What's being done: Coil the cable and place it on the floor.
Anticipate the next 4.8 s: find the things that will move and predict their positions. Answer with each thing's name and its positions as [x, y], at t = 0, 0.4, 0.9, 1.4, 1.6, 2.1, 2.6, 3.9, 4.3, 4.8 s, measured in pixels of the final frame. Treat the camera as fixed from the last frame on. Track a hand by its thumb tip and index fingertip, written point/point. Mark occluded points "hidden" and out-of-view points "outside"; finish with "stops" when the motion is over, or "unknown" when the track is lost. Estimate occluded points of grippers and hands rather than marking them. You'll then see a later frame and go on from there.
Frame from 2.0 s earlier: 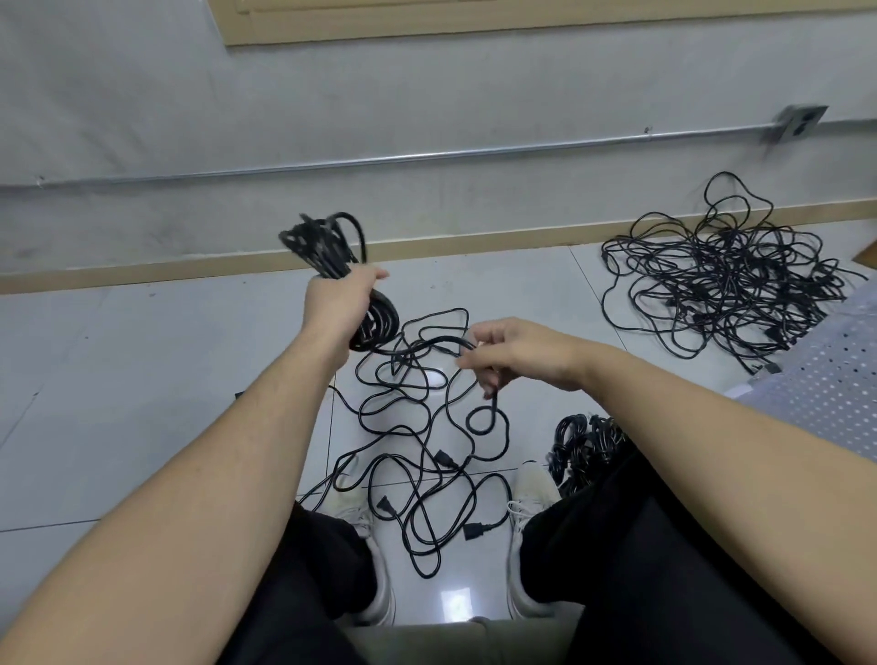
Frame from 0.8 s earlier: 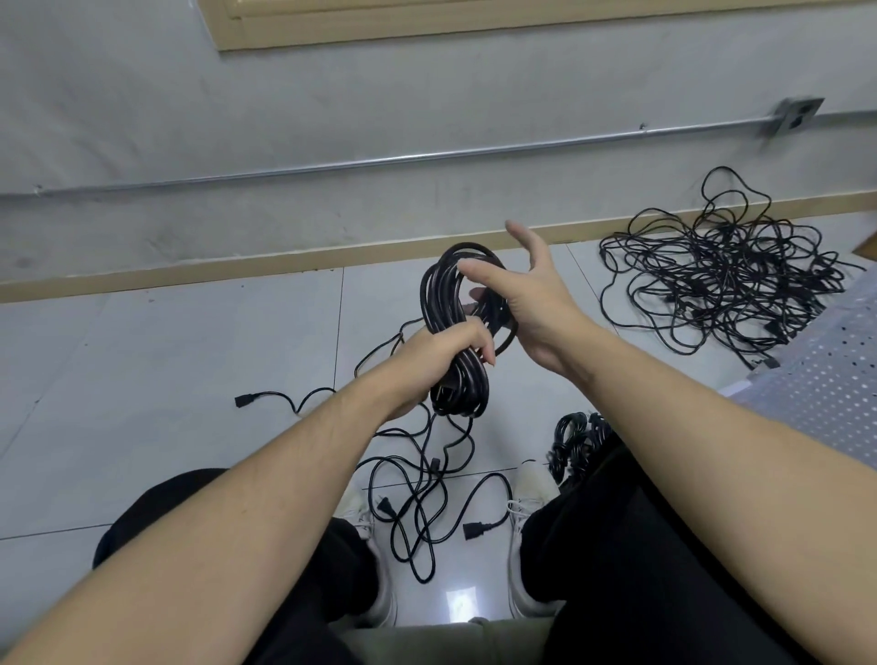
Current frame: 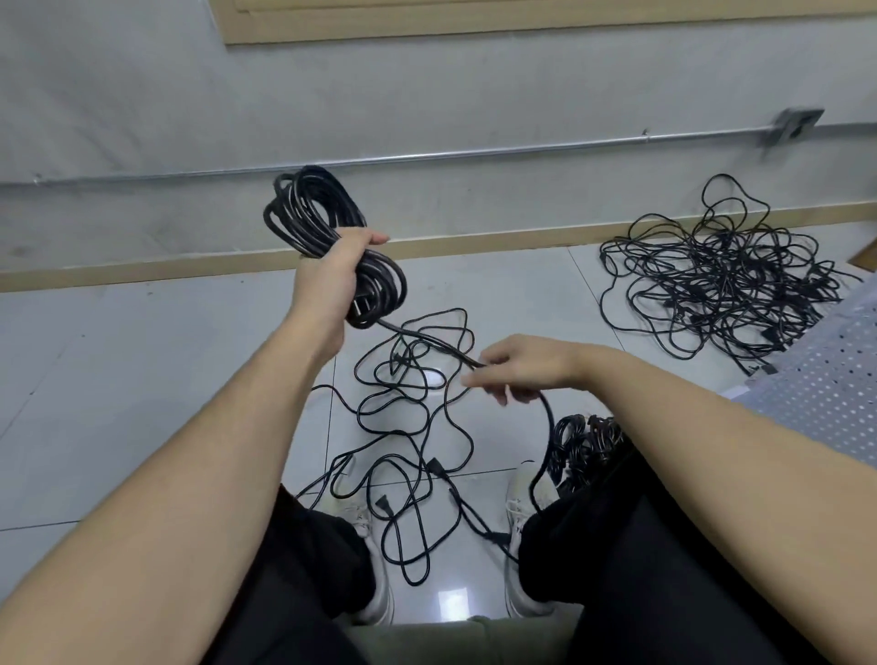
long black power cable: [343, 254] [407, 322] [471, 345] [484, 340] [468, 313] [350, 259] [426, 320] [478, 329] [484, 333] [478, 352]
left hand: [376, 236]/[384, 243] [443, 280]/[448, 328] [500, 358]/[487, 371] [508, 359]/[500, 372] [492, 329]/[489, 340] [369, 250]/[368, 259] [439, 262]/[457, 336] [512, 330]/[489, 335] [484, 366]/[481, 364] [474, 394]/[489, 399]
right hand: [456, 376]/[492, 391] [478, 302]/[483, 305] [464, 268]/[509, 237] [478, 258]/[505, 235] [511, 227]/[465, 276] [433, 377]/[474, 384] [468, 276]/[478, 286] [473, 293]/[501, 266] [476, 283]/[506, 264] [477, 288]/[512, 288]

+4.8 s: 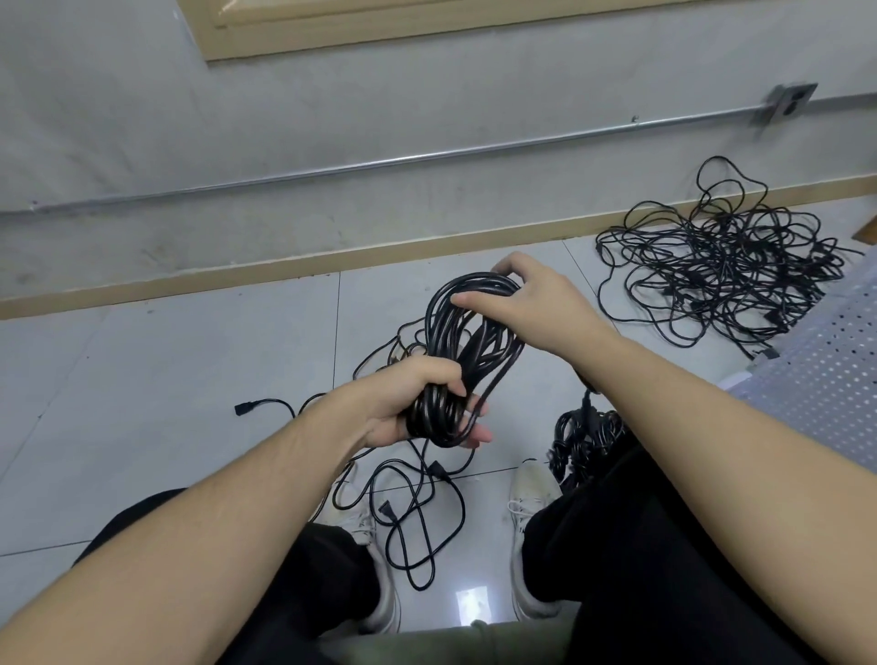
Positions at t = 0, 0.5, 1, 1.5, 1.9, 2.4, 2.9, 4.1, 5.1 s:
long black power cable: [459, 357] [470, 410] [485, 340] [391, 336] [461, 392] [452, 305] [429, 347] [451, 327] [453, 331]
left hand: [457, 399]/[473, 403] [453, 441]/[435, 422] [483, 382]/[460, 319] [387, 361]/[377, 343] [469, 435]/[446, 380] [453, 300]/[424, 300] [435, 328]/[417, 341] [416, 315]/[401, 287] [419, 273]/[465, 298]
right hand: [453, 293]/[490, 289] [484, 320]/[486, 316] [526, 358]/[534, 371] [424, 364]/[441, 362] [442, 328]/[457, 325] [483, 324]/[522, 354] [441, 348]/[444, 343] [458, 279]/[465, 250] [456, 275]/[451, 255]

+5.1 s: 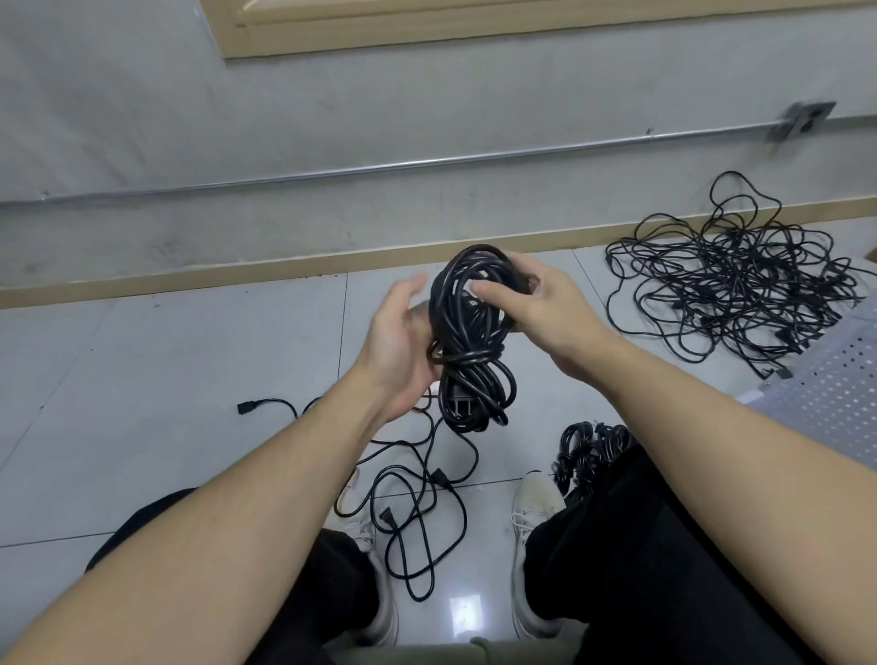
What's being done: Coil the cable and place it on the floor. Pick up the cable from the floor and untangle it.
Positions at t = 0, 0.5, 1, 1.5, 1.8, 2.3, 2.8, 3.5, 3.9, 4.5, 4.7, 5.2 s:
long black power cable: [473, 343] [477, 340] [458, 344] [454, 343] [465, 341] [508, 346] [549, 425] [546, 447] stops
short black power cable: [418, 522] [418, 522] [418, 522] [418, 522] [418, 522] [418, 522] [418, 522] [418, 522] [418, 522] [420, 513] [427, 478] [412, 385]
left hand: [438, 281]/[484, 308] [473, 294]/[460, 292] [444, 297]/[448, 276] [441, 285]/[436, 276] [442, 286]/[438, 275] [493, 308]/[486, 310] [547, 379]/[546, 393] [488, 395]/[488, 402] [413, 450]/[412, 451] [425, 473]/[447, 458] [436, 443]/[437, 442] [379, 309]/[387, 318]
right hand: [475, 284]/[470, 263] [478, 280]/[474, 264] [466, 276]/[461, 267] [454, 321]/[450, 289] [466, 326]/[479, 299] [526, 327]/[522, 307] [569, 416]/[562, 396] [546, 425]/[533, 415] [473, 440]/[467, 442] [450, 489]/[452, 491] [437, 442]/[437, 445] [447, 325]/[457, 340]

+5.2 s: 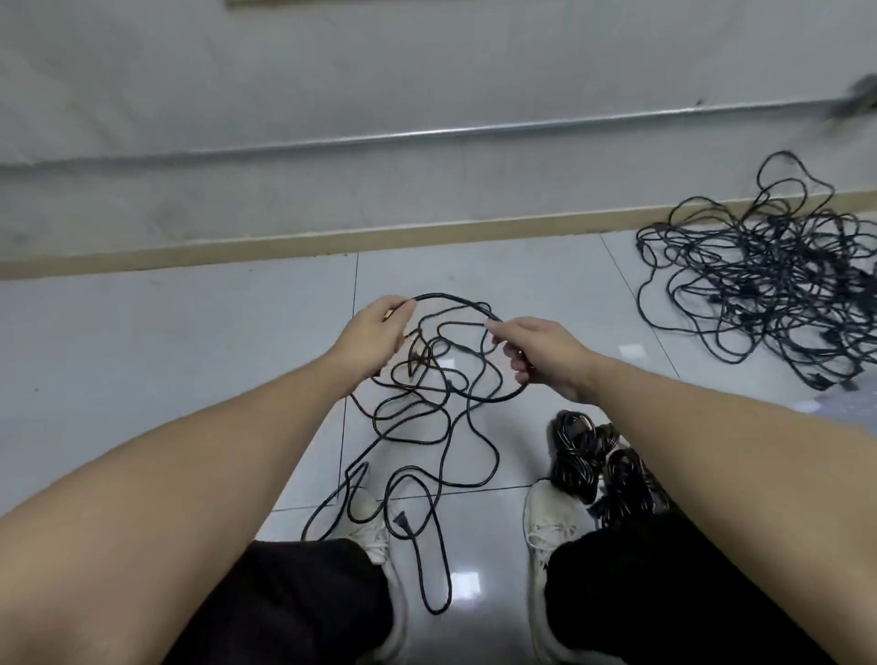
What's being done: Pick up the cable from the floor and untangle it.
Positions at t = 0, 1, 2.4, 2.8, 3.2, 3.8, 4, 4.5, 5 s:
short black power cable: [445, 398] [460, 391] [445, 360] [438, 333] [517, 286] [536, 327] [530, 327] [534, 354] [455, 294]
left hand: [405, 304]/[413, 314] [478, 284]/[500, 300] [422, 250]/[429, 216] [371, 228]/[392, 215] [532, 309]/[512, 313] [536, 312]/[488, 361] [522, 314]/[514, 370] [566, 334]/[531, 355] [464, 222]/[476, 251]
right hand: [485, 325]/[495, 343] [507, 244]/[480, 246] [426, 363]/[444, 383] [471, 351]/[499, 362] [511, 262]/[574, 288] [555, 228]/[574, 246] [552, 224]/[583, 243] [577, 221]/[575, 239] [488, 297]/[476, 383]

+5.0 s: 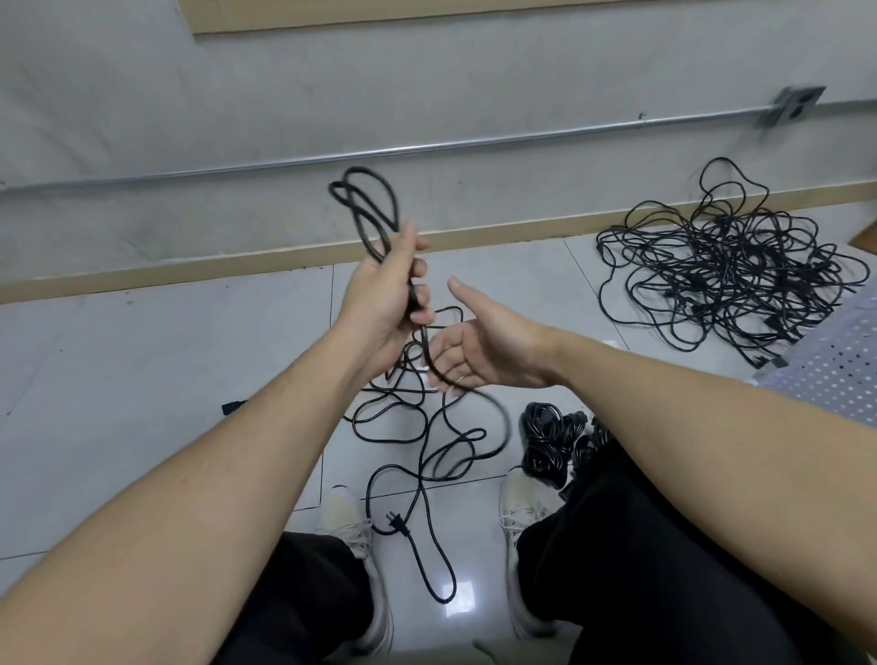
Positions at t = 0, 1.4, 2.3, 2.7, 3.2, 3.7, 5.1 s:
short black power cable: [404, 288] [473, 323] [466, 323] [478, 315] [405, 270] [388, 283] [468, 322]
left hand: [413, 228]/[426, 252] [501, 345]/[485, 355] [478, 353]/[497, 345] [511, 347]/[503, 339] [441, 269]/[437, 282] [407, 273]/[399, 283] [518, 327]/[523, 348]
right hand: [440, 294]/[433, 369] [474, 241]/[510, 246] [500, 237]/[512, 259] [500, 225]/[529, 234] [455, 292]/[429, 360] [458, 299]/[456, 319] [482, 230]/[500, 216]

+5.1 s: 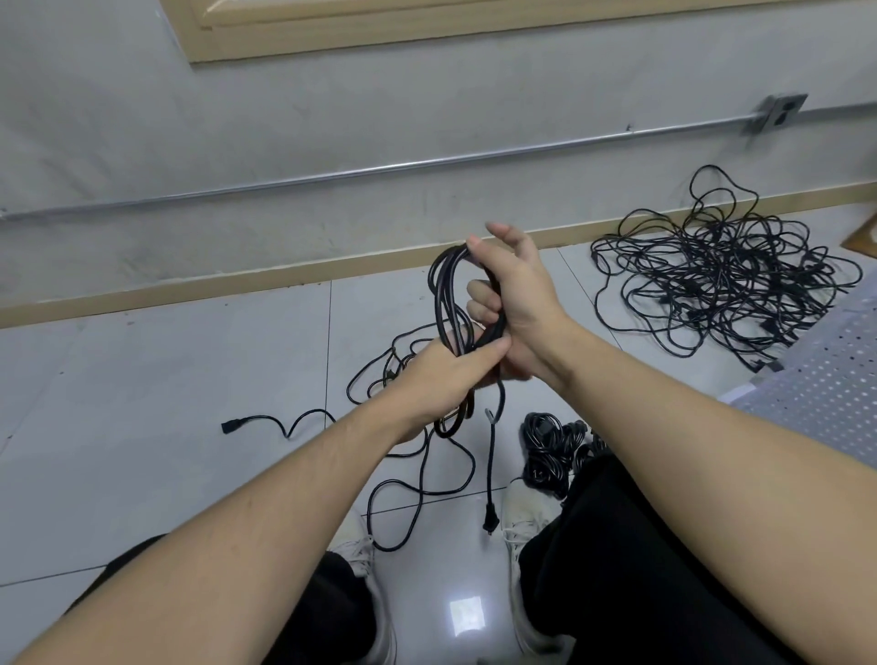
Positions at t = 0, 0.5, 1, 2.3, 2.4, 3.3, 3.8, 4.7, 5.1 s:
short black power cable: [459, 336] [412, 290] [378, 309] [421, 337] [427, 355] [433, 325] [456, 387] [423, 322] [423, 330]
left hand: [508, 340]/[514, 361] [437, 290]/[453, 279] [397, 319]/[381, 326] [415, 362]/[411, 325] [412, 379]/[418, 348] [403, 309]/[413, 323] [425, 365]/[419, 387] [405, 311]/[417, 345] [421, 320]/[430, 330]
right hand: [470, 246]/[487, 232] [440, 300]/[425, 362] [461, 345]/[479, 351] [446, 389]/[456, 388] [439, 389]/[442, 387] [479, 352]/[494, 372] [471, 367]/[477, 348] [471, 347]/[476, 331] [455, 341]/[443, 295]

